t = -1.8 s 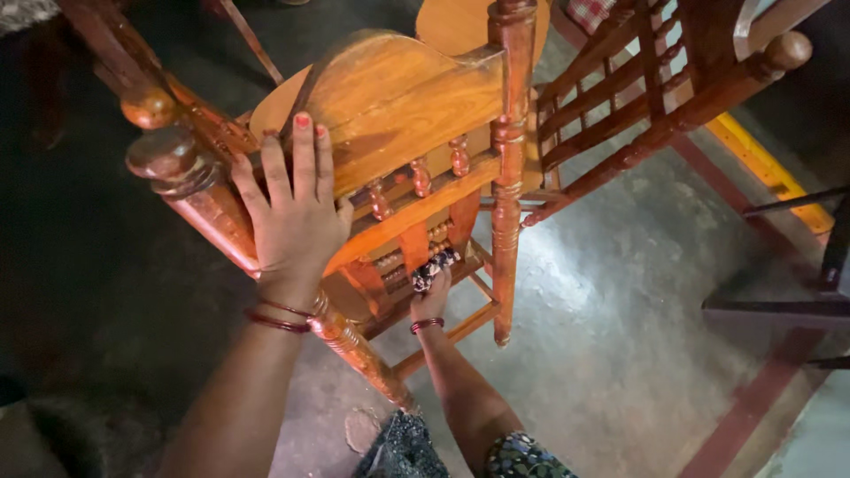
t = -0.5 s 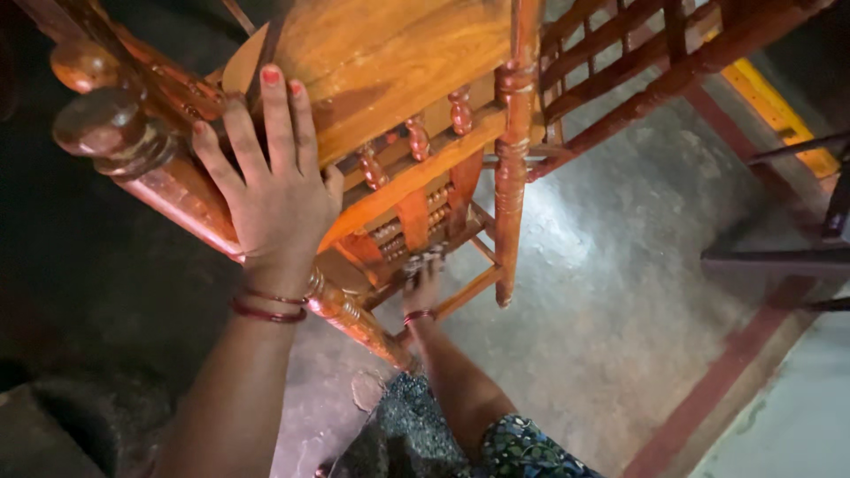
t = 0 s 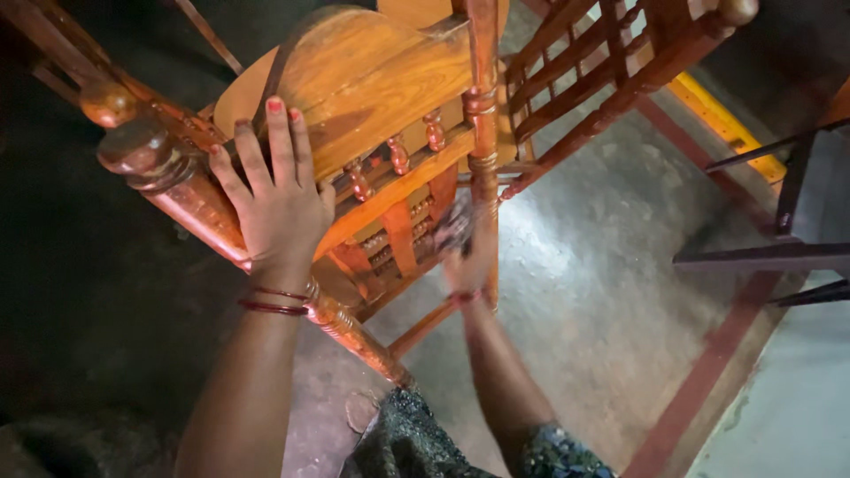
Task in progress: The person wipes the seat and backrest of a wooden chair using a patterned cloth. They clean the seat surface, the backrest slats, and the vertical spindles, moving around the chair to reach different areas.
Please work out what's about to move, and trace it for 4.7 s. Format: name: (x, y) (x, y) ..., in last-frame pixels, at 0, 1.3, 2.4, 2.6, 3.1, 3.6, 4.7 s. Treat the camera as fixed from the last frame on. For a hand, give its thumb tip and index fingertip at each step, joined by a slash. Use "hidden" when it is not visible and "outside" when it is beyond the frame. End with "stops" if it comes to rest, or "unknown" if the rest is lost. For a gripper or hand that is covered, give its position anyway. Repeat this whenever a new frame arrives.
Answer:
black and pink patterned cloth: (454, 228) (434, 248) (393, 360) (368, 318) (314, 280) (351, 235) (332, 143)
wooden chair with carved backrest: (396, 219) (376, 208) (319, 272) (320, 276) (308, 284) (361, 320) (380, 283)
left hand: (317, 175)/(286, 116) (313, 160)/(273, 90) (234, 170)/(207, 136) (224, 179)/(216, 148) (215, 205)/(213, 161) (282, 247)/(277, 216) (271, 199)/(266, 202)
right hand: (449, 236)/(454, 217) (459, 234)/(440, 229) (385, 367)/(386, 362) (363, 323)/(373, 299) (283, 306)/(276, 285) (331, 257)/(354, 224) (346, 142)/(345, 125)

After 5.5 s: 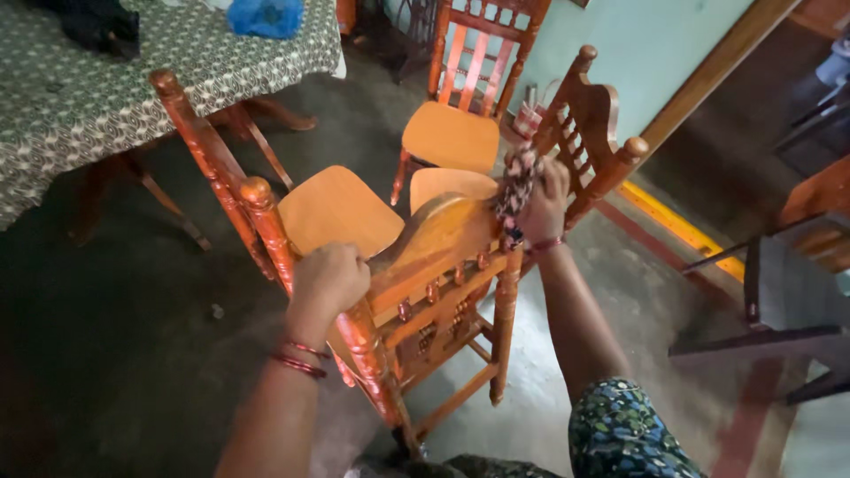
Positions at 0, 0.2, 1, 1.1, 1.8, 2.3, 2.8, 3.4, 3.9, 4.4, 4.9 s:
black and pink patterned cloth: (515, 189) (502, 186) (504, 211) (483, 217) (551, 369) outside outside (497, 352) (352, 172) (215, 149) (227, 131)
wooden chair with carved backrest: (428, 325) (427, 326) (430, 328) (430, 324) (457, 424) (541, 470) outside (473, 445) (473, 445) hidden hidden
wooden chair with carved backrest: (279, 232) (279, 232) (279, 232) (279, 232) (279, 232) (279, 232) (279, 232) (279, 232) (279, 232) (274, 217) (276, 208)
left hand: (358, 258)/(357, 260) (357, 261)/(359, 261) (364, 250)/(358, 247) (367, 253)/(361, 248) (519, 467)/(513, 428) outside outside (379, 313)/(379, 312) (269, 203)/(272, 202) (272, 192)/(228, 166) (260, 178)/(208, 146)
right hand: (522, 186)/(522, 164) (509, 183)/(494, 167) (493, 214)/(515, 191) (461, 230)/(485, 205) (500, 381)/(565, 346) outside/(677, 467) outside (497, 355)/(493, 338) (344, 152)/(342, 134) (220, 162)/(204, 122) (217, 146)/(205, 131)

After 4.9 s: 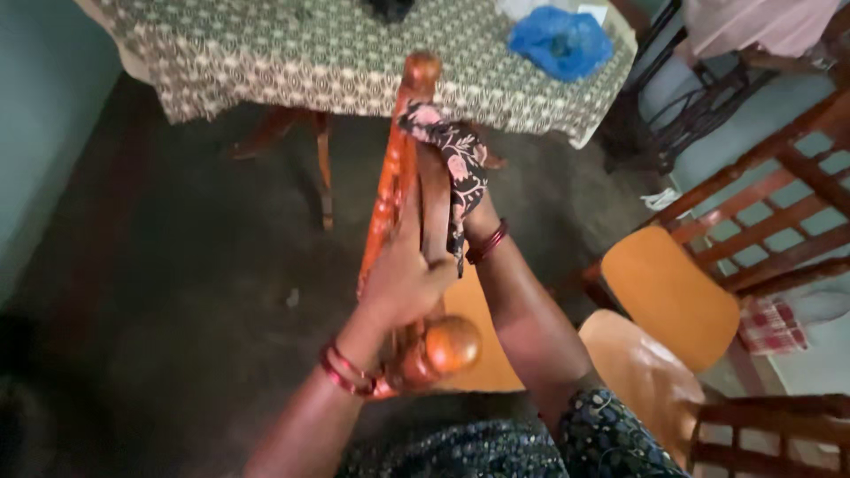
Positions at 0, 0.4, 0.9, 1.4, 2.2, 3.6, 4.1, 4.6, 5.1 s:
black and pink patterned cloth: (454, 162) (458, 255) (368, 386) (372, 322) (409, 273) (472, 345) (421, 308) (427, 305) (445, 293)
wooden chair with carved backrest: (432, 292) (428, 341) (411, 368) (405, 347) (409, 316) (424, 319) stops
left hand: (450, 267)/(417, 177) (455, 332)/(416, 230) (332, 407)/(296, 306) (322, 391)/(299, 281) (361, 295)/(352, 207) (341, 314)/(341, 238) (454, 385)/(405, 318) (449, 385)/(407, 321) (430, 394)/(385, 329)
right hand: (426, 175)/(427, 144) (449, 280)/(423, 261) (398, 374)/(367, 361) (391, 311)/(370, 311) (422, 258)/(409, 257) (468, 335)/(472, 321) (418, 303)/(416, 290) (426, 285)/(428, 273) (441, 294)/(446, 272)

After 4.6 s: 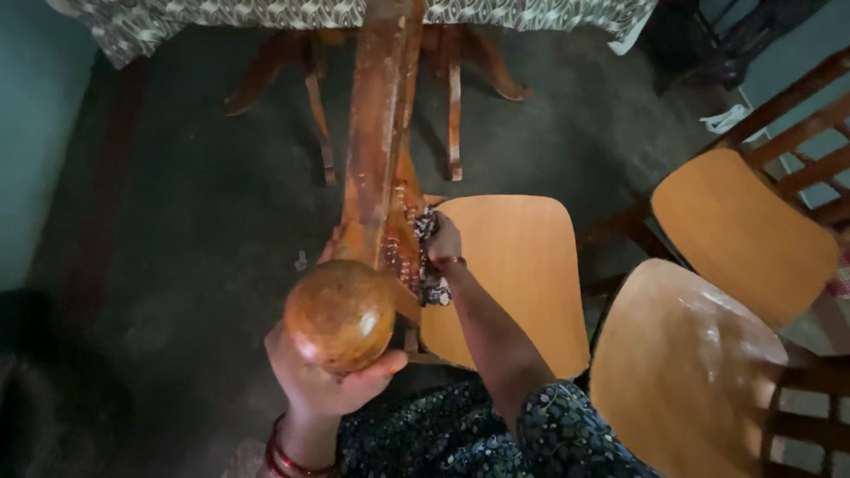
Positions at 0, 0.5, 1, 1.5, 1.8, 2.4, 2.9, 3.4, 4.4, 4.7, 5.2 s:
black and pink patterned cloth: (428, 252) (449, 235) (423, 310) (443, 295) (432, 243) (517, 290) (432, 275) (400, 319) (494, 353) (427, 359) (269, 210)
wooden chair with carved backrest: (425, 266) (419, 261) (417, 259) (405, 264) stops
left hand: (402, 358)/(343, 273) (386, 370)/(321, 288) (344, 308)/(278, 233) (415, 301)/(399, 272) (434, 339)/(409, 304) (426, 343)/(408, 314) (379, 340)/(372, 330) (355, 331)/(360, 332) (469, 390)/(437, 341) (419, 358)/(410, 345) (169, 292)/(171, 225)
right hand: (424, 229)/(425, 215) (443, 237)/(448, 212) (431, 340)/(417, 318) (433, 314)/(424, 291) (423, 268)/(418, 237) (496, 292)/(515, 268) (417, 297)/(424, 262) (382, 345)/(402, 307) (493, 352)/(480, 327) (435, 333)/(440, 308) (290, 267)/(319, 194)

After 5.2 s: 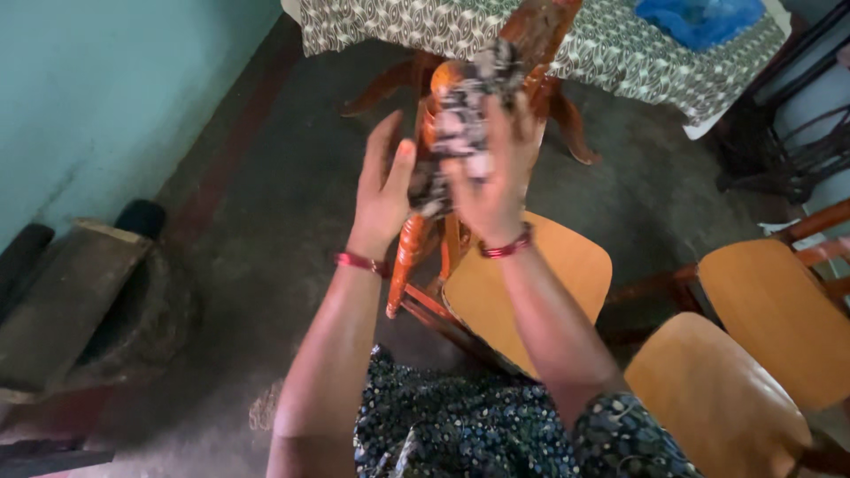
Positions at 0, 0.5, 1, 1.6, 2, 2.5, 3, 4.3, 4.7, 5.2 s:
black and pink patterned cloth: (465, 126) (413, 250) (471, 131) (425, 271) (481, 157) (492, 101) (484, 155) (670, 239) (748, 271) (806, 186)
wooden chair with carved backrest: (471, 246) (479, 237) (479, 235) (466, 266) (457, 258) (461, 255) (468, 265) (502, 252) (519, 261) (533, 264)
left hand: (407, 148)/(407, 120) (433, 157)/(432, 138) (434, 167)/(433, 144) (455, 227)/(399, 194) (477, 206)/(438, 168) (474, 223)/(448, 168) (484, 230)/(450, 178) (456, 43)/(390, 19) (485, 69)/(459, 49) (492, 128)/(446, 105)
right hand: (457, 167)/(499, 122) (401, 261)/(404, 241) (447, 167)/(498, 121) (426, 288)/(421, 265) (465, 206)/(456, 168) (507, 64)/(477, 62) (462, 169)/(446, 167) (620, 264)/(655, 254) (696, 288)/(741, 286) (769, 210)/(794, 209)

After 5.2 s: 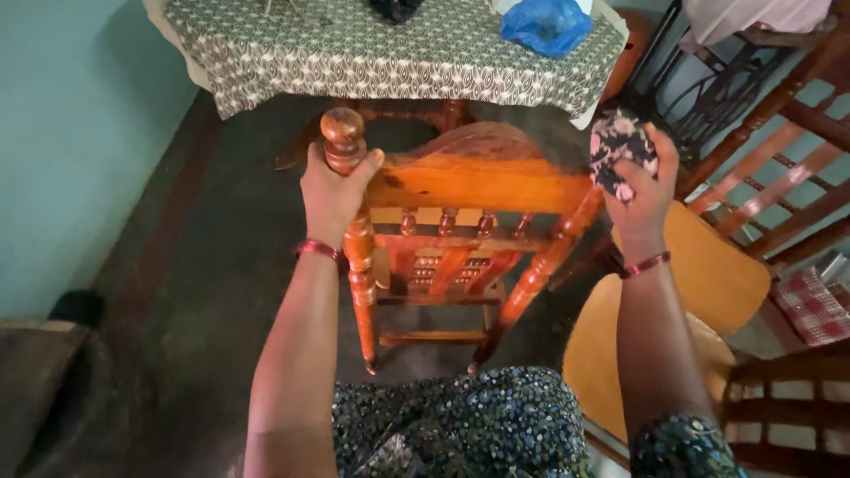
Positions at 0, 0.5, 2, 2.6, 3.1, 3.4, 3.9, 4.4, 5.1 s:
black and pink patterned cloth: (620, 153) (446, 191) (415, 206) (335, 194) (333, 198) (357, 157) (345, 157) (545, 125) (530, 139)
wooden chair with carved backrest: (449, 259) (456, 274) (447, 277) (448, 271) (446, 273) (456, 267) (450, 270) (456, 271) (464, 261)
left hand: (378, 154)/(341, 143) (382, 160)/(337, 130) (321, 195)/(356, 194) (337, 206)/(346, 191) (333, 200)/(348, 193) (330, 199)/(357, 190) (327, 192)/(361, 187) (328, 194)/(361, 183) (372, 198)/(361, 179)
right hand: (605, 175)/(617, 170) (438, 212)/(456, 172) (409, 223)/(400, 214) (342, 209)/(333, 195) (334, 162)/(337, 161) (337, 196)/(353, 167) (349, 163)/(357, 152) (541, 150)/(544, 135) (527, 155)/(535, 139)

